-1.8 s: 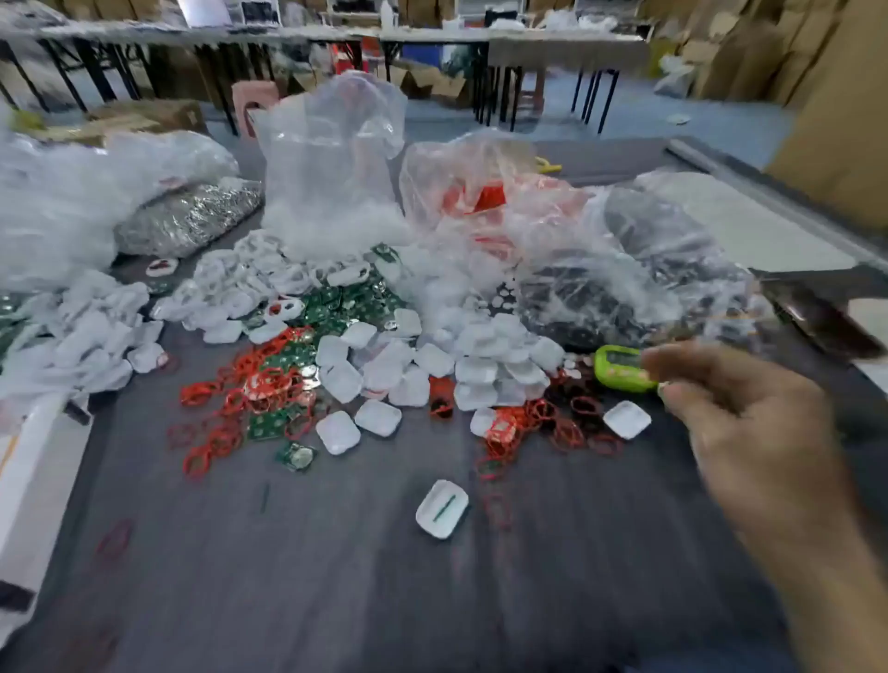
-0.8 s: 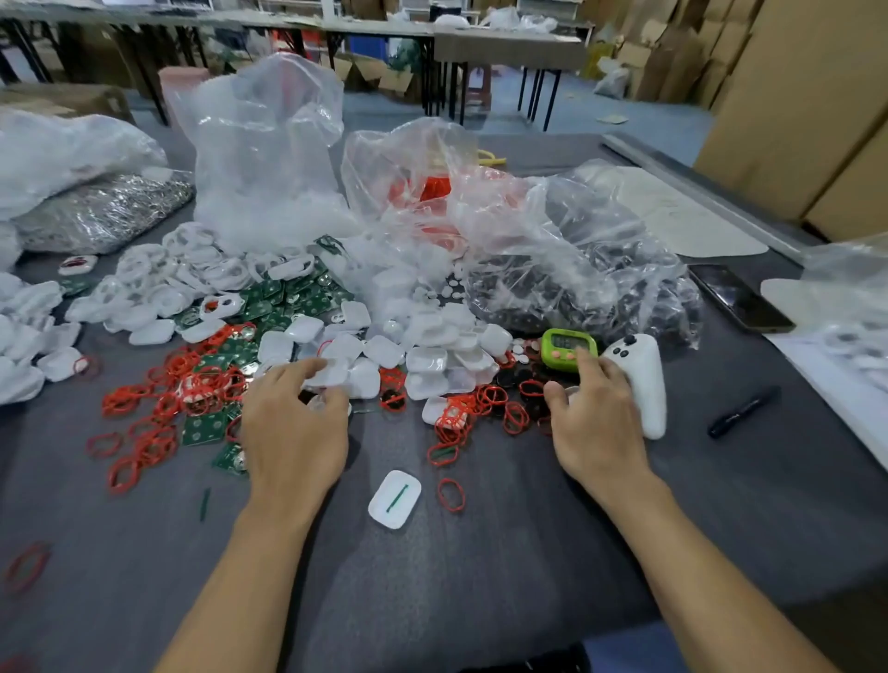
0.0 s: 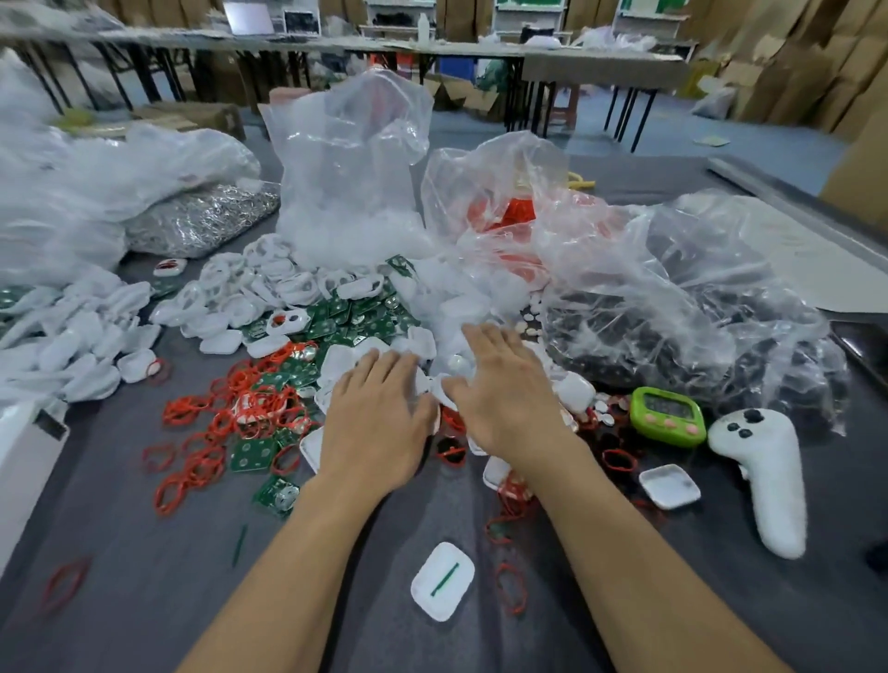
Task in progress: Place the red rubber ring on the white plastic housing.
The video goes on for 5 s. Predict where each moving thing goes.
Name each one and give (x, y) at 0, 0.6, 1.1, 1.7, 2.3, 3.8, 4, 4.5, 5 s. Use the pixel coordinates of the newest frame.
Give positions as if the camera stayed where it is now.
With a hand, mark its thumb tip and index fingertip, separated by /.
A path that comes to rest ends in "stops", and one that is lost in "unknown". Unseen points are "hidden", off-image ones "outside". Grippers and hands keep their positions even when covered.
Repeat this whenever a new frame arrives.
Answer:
white plastic housing with two holes: hidden hidden hidden hidden hidden (311, 382) (315, 412) (330, 378) (339, 362)
left hand: (425, 389)/(414, 358) (387, 349)/(403, 326) (319, 343)/(310, 316) (356, 356)/(368, 330) (266, 335)/(261, 311) (329, 357)/(335, 354) (335, 385)/(344, 386) (333, 349)/(354, 355) (321, 331)/(358, 335)
right hand: (450, 371)/(466, 324) (435, 360)/(415, 325) (425, 377)/(393, 350) (420, 349)/(411, 332) (398, 286)/(367, 226) (412, 393)/(403, 366) (394, 411)/(389, 390) (397, 399)/(391, 374) (379, 427)/(379, 409)

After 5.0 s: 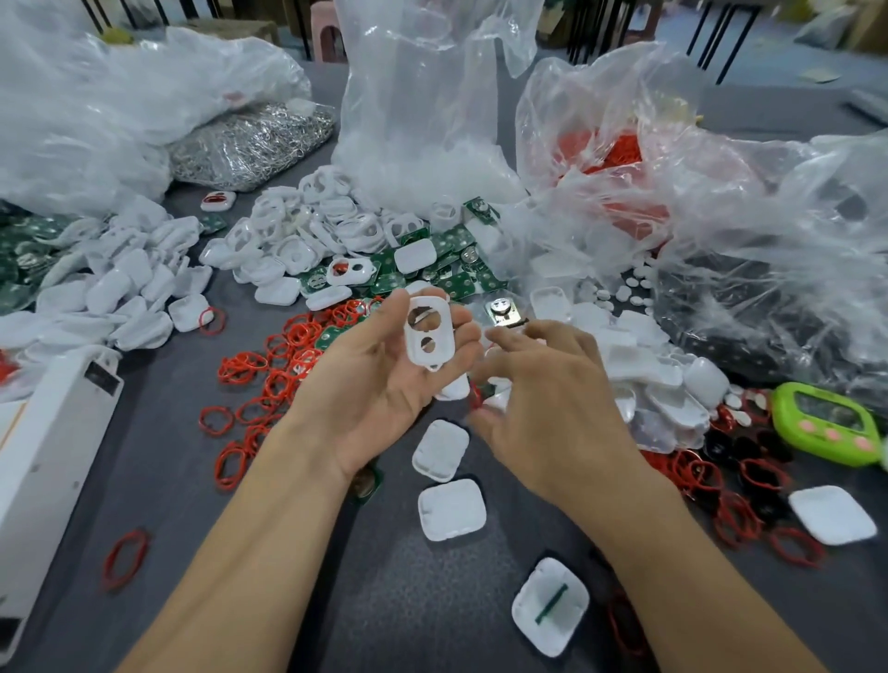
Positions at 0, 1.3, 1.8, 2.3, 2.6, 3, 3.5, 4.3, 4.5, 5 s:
white plastic housing with two holes: (429, 332) (493, 359) (501, 366) (493, 370) (492, 376) (491, 374) (486, 378) (501, 364) (505, 365) (504, 348)
red rubber ring: (477, 395) (504, 348) (506, 348) (501, 360) (501, 366) (495, 355) (487, 352) (503, 342) (507, 344) (504, 328)
left hand: (407, 291)/(454, 301) (504, 376)/(509, 343) (495, 361)/(516, 341) (490, 367)/(519, 343) (488, 375)/(514, 349) (482, 366)/(511, 354) (499, 376)/(506, 360) (481, 355)/(515, 327) (490, 348)/(512, 328) (484, 339)/(489, 300)
right hand: (463, 408)/(463, 387) (502, 335)/(510, 319) (511, 340)/(509, 328) (504, 349)/(500, 341) (506, 348)/(502, 353) (506, 335)/(487, 339) (495, 338)/(493, 343) (516, 339)/(507, 340) (518, 335)/(516, 344) (513, 335)/(513, 320)

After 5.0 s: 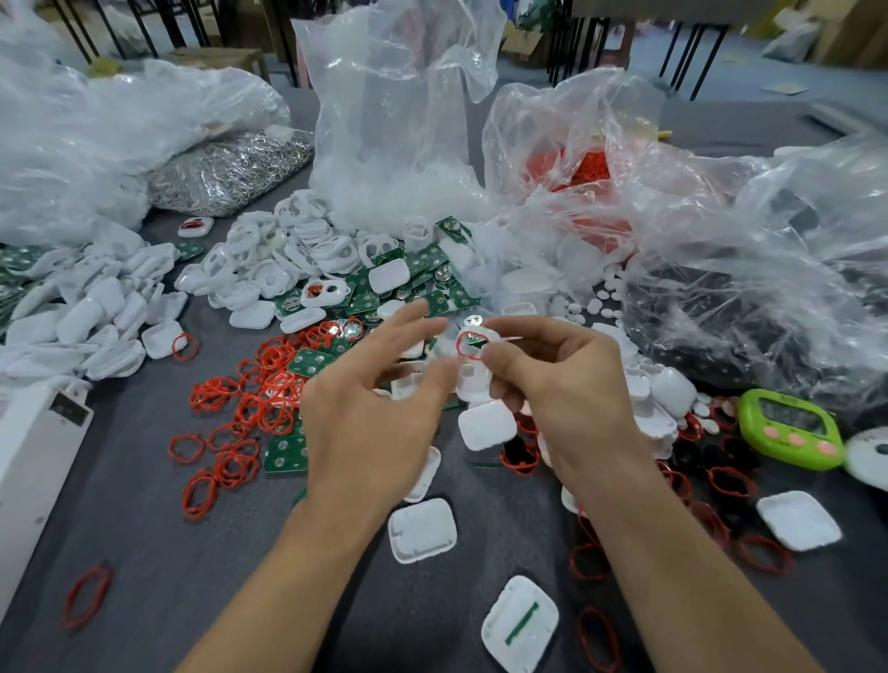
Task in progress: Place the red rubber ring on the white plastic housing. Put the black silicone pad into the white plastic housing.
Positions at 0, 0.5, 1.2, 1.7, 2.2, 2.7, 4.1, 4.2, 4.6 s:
white plastic housing with two holes: (473, 365) (471, 450) (469, 367) (473, 347) (538, 321) (532, 321) (540, 336) (544, 341) (554, 382)
red rubber ring: (472, 346) (467, 460) (466, 354) (471, 332) (540, 308) (533, 305) (542, 322) (546, 326) (551, 367)
black silicone pad: hidden hidden hidden hidden hidden hidden hidden (757, 212) (586, 331)
left hand: (449, 358)/(451, 320) (418, 376)/(435, 345) (466, 363)/(473, 343) (474, 337)/(483, 311) (541, 308)/(564, 282) (533, 304)/(559, 284) (540, 322)/(565, 301) (543, 329)/(569, 304) (561, 378)/(578, 345)
right hand: (479, 353)/(478, 338) (522, 362)/(497, 332) (479, 344)/(487, 354) (640, 293)/(616, 296) (733, 309)/(715, 313) (709, 290)/(702, 289) (744, 253)/(704, 232) (756, 217)/(756, 179) (593, 328)/(595, 324)

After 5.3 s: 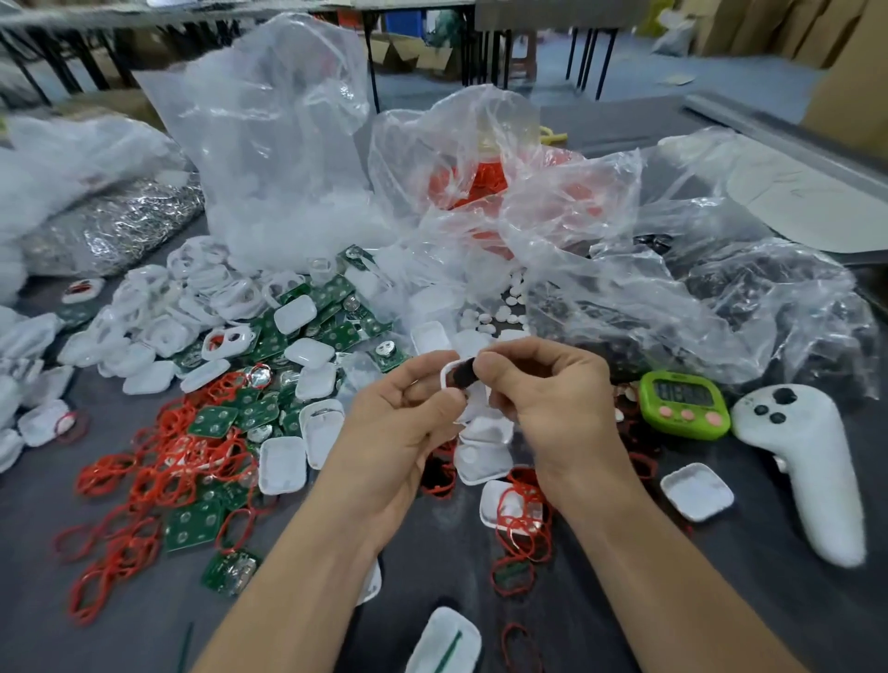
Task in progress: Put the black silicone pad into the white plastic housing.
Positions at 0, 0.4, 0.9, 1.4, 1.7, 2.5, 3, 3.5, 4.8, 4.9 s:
white plastic housing with two holes: (461, 387) (462, 383) (462, 394) (448, 381) (440, 381) (427, 382) (434, 385) (432, 386) (455, 395) (455, 396)
black silicone pad: (463, 372) (461, 374) (458, 382) (450, 377) (441, 381) (443, 401) (462, 395) (475, 389) (451, 389) (452, 389)
left hand: (464, 403)/(466, 364) (479, 404)/(462, 367) (457, 403)/(461, 379) (450, 390)/(456, 363) (443, 391)/(445, 354) (431, 387)/(416, 334) (434, 385)/(427, 340) (429, 394)/(427, 343) (466, 400)/(488, 370) (464, 401)/(488, 371)
right hand: (472, 361)/(481, 359) (473, 364)/(472, 368) (469, 369)/(477, 374) (458, 382)/(461, 374) (459, 386)/(455, 380) (466, 378)/(462, 382) (462, 381)/(458, 380) (473, 394)/(456, 378) (465, 380)/(456, 374) (463, 380)/(458, 375)

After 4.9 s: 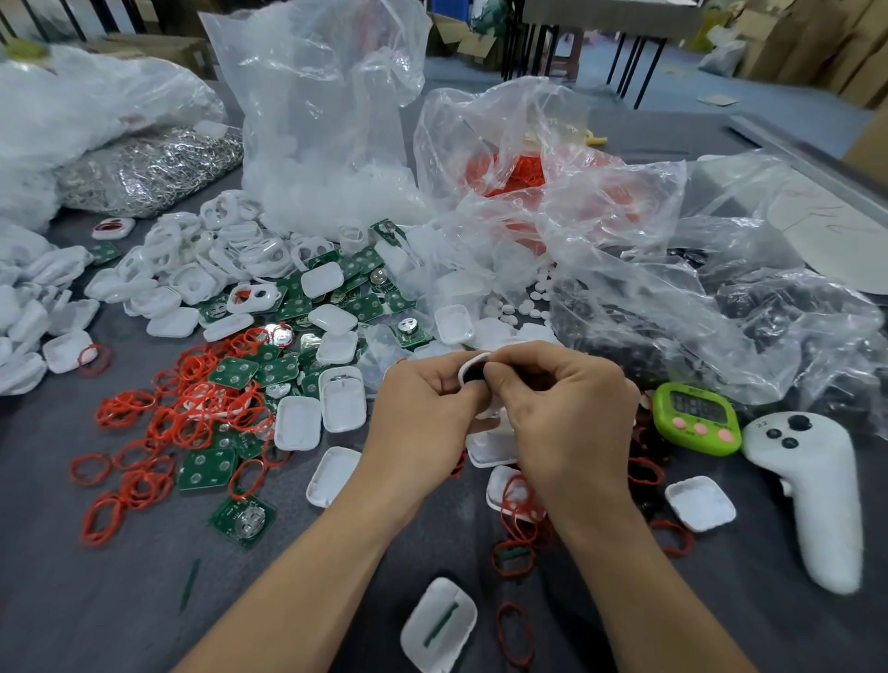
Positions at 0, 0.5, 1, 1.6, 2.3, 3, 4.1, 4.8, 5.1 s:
left hand: (482, 386)/(511, 360) (478, 387)/(506, 357) (478, 376)/(513, 361) (472, 373)/(495, 362) (484, 370)/(499, 362) (478, 377)/(491, 371) (485, 374)/(489, 371) (470, 381)/(501, 364) (480, 379)/(500, 360)
right hand: (486, 365)/(483, 359) (488, 367)/(496, 360) (486, 369)/(495, 368) (484, 374)/(499, 387) (497, 382)/(488, 366) (491, 385)/(475, 365) (504, 390)/(492, 374) (499, 365)/(491, 354) (494, 371)/(484, 360)

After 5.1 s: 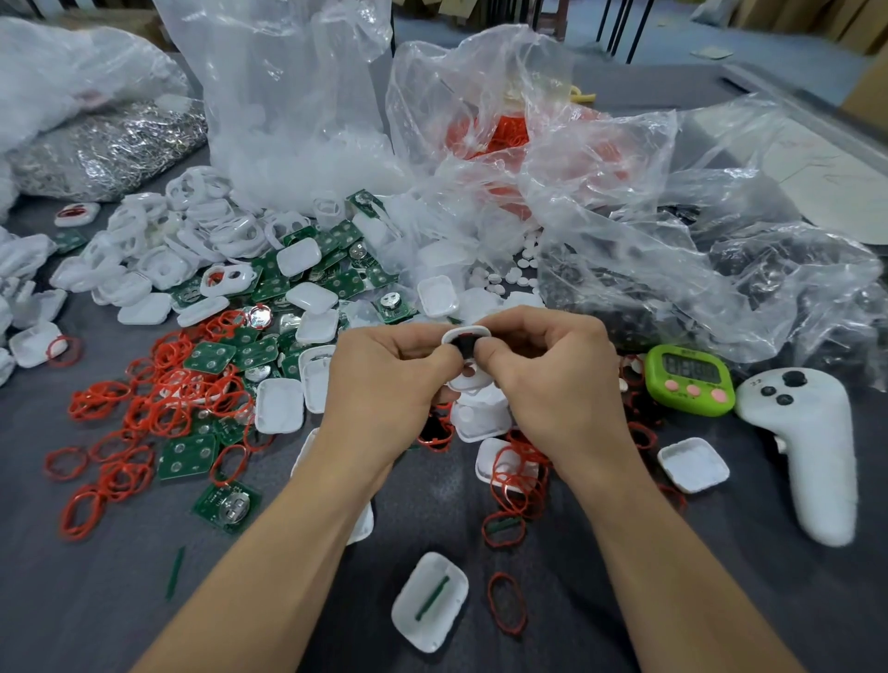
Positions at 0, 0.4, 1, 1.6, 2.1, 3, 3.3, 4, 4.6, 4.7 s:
white plastic housing with two holes: (468, 357) (478, 366) (466, 345) (490, 335) (463, 336) (464, 359) (463, 356) (461, 356) (356, 317) (358, 318)
red rubber ring: hidden hidden hidden (493, 323) (463, 322) hidden hidden hidden hidden hidden
black silicone pad: (468, 344) (478, 350) (467, 336) (490, 326) (463, 329) (467, 346) (466, 344) (464, 335) (357, 305) (360, 306)
left hand: (464, 351)/(483, 330) (477, 351)/(493, 334) (469, 333)/(486, 308) (489, 333)/(488, 327) (460, 320)/(469, 295) (463, 341)/(473, 346) (464, 333)/(477, 348) (457, 329)/(498, 335) (352, 305)/(368, 296) (354, 304)/(371, 295)
right hand: (479, 342)/(467, 331) (482, 347)/(477, 342) (476, 332)/(465, 325) (489, 333)/(479, 309) (472, 333)/(463, 325) (468, 342)/(466, 360) (471, 340)/(469, 353) (473, 331)/(467, 330) (427, 398)/(414, 395) (407, 436)/(407, 417)

